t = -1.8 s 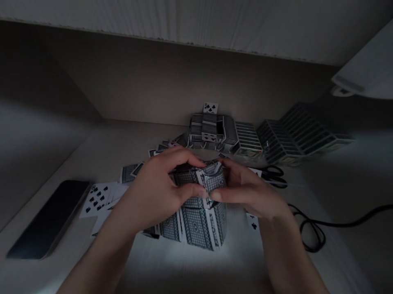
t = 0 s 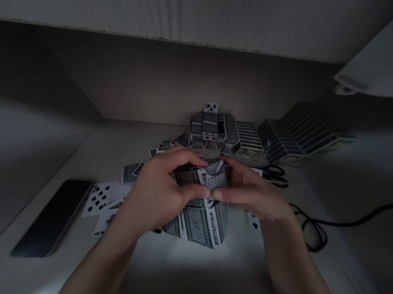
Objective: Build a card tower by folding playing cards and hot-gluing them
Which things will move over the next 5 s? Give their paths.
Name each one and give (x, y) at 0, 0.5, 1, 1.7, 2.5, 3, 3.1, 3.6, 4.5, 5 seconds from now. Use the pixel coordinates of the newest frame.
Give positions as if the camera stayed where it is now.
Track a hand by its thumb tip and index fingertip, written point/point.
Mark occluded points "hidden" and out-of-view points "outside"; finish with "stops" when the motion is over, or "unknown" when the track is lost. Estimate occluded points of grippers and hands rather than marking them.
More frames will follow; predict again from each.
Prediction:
box-shaped playing card structure: (196, 204) (198, 203) (197, 202) (196, 200) (200, 202) (205, 201) (205, 201) (194, 197) (189, 188) (192, 191)
left hand: (209, 188)/(208, 169) (211, 185)/(210, 167) (210, 186)/(209, 167) (211, 185)/(214, 160) (214, 180)/(223, 181) (212, 177)/(219, 184) (212, 177)/(219, 184) (186, 155)/(193, 157) (181, 148)/(182, 133) (174, 176)/(187, 153)
right hand: (212, 198)/(207, 164) (214, 199)/(207, 161) (213, 195)/(208, 163) (214, 189)/(209, 162) (217, 182)/(208, 156) (213, 179)/(209, 156) (214, 180)/(209, 156) (212, 177)/(207, 156) (214, 175)/(208, 155) (225, 166)/(217, 156)

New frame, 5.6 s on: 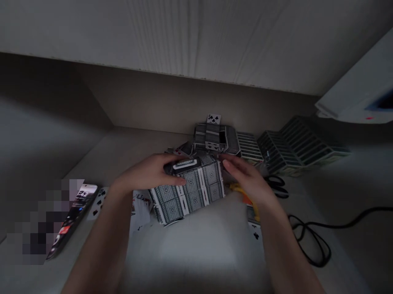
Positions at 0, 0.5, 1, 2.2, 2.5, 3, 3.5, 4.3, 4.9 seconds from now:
box-shaped playing card structure: (187, 188) (189, 172) (225, 163) (225, 165) (231, 167) (232, 173) (235, 173) (225, 168) (239, 159)
left hand: (187, 181)/(190, 162) (183, 163)/(181, 144) (204, 161)/(200, 142) (189, 163)/(197, 151) (197, 164)/(200, 150) (198, 180)/(197, 141) (208, 178)/(209, 150) (217, 181)/(204, 146) (214, 184)/(204, 155)
right hand: (223, 161)/(219, 157) (230, 170)/(226, 180) (244, 155)/(240, 147) (231, 163)/(238, 149) (243, 160)/(247, 149) (251, 161)/(245, 153) (255, 158)/(244, 152) (249, 153)/(242, 150) (263, 160)/(261, 147)

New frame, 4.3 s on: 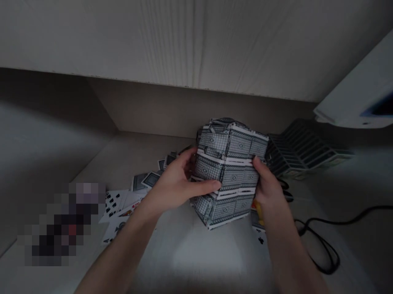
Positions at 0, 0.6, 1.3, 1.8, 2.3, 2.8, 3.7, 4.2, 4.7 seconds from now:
box-shaped playing card structure: (228, 171) (242, 162) (205, 177) (196, 180) (196, 181) (204, 202) (215, 226) (216, 230) (219, 235)
yellow hot glue gun: (259, 210) (259, 210) (252, 199) (250, 195) (254, 188) (246, 159) (244, 165) (248, 169) (247, 177)
left hand: (221, 184)/(207, 150) (218, 187)/(207, 158) (192, 179)/(188, 169) (181, 176)/(180, 172) (184, 175)/(182, 168) (197, 180)/(195, 179) (208, 193)/(207, 191) (210, 205)/(210, 188) (212, 216)/(215, 194)
right hand: (252, 157)/(245, 153) (266, 163)/(263, 151) (220, 165)/(213, 162) (249, 190)/(255, 196) (250, 195)/(258, 196) (239, 169)/(247, 169) (255, 175)/(254, 163) (261, 177)/(258, 169) (259, 183)/(258, 176)

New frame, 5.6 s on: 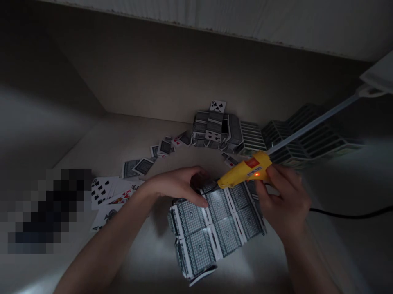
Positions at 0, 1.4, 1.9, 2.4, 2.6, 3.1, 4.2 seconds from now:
box-shaped playing card structure: (215, 229) (214, 228) (215, 228) (214, 228) (214, 229) (214, 229) (211, 221)
yellow hot glue gun: (249, 171) (242, 172) (241, 172) (240, 172) (240, 172) (241, 171) (286, 158)
right hand: (258, 176)/(258, 170) (255, 177)/(251, 170) (254, 175)/(250, 171) (254, 177)/(248, 169) (254, 177)/(247, 168) (254, 178)/(247, 169) (267, 171)/(285, 164)

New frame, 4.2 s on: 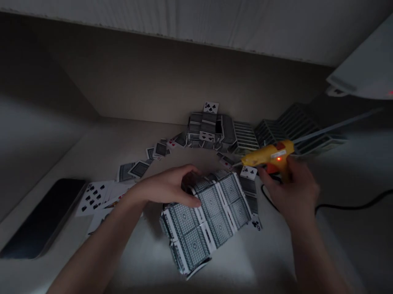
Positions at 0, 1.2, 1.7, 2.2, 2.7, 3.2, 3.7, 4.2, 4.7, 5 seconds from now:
box-shaped playing card structure: (206, 219) (185, 203) (206, 193) (213, 185) (212, 154) (213, 153) (213, 154) (215, 153) (211, 151) (211, 151)
yellow hot glue gun: (273, 155) (239, 178) (239, 178) (239, 178) (239, 178) (239, 178) hidden hidden hidden hidden
left hand: (202, 206)/(206, 180) (174, 188)/(170, 174) (181, 194)/(177, 181) (194, 198)/(183, 182) (192, 169)/(177, 153) (204, 163)/(180, 151) (205, 170)/(179, 153) (206, 168)/(179, 154) (201, 165)/(174, 152) (201, 159)/(173, 152)
right hand: (259, 168)/(276, 161) (223, 195)/(217, 206) (210, 196)/(218, 177) (203, 195)/(228, 161) (203, 165)/(230, 126) (213, 158)/(232, 121) (212, 166)/(236, 119) (212, 166)/(237, 119) (208, 164)/(234, 119) (209, 158)/(235, 119)

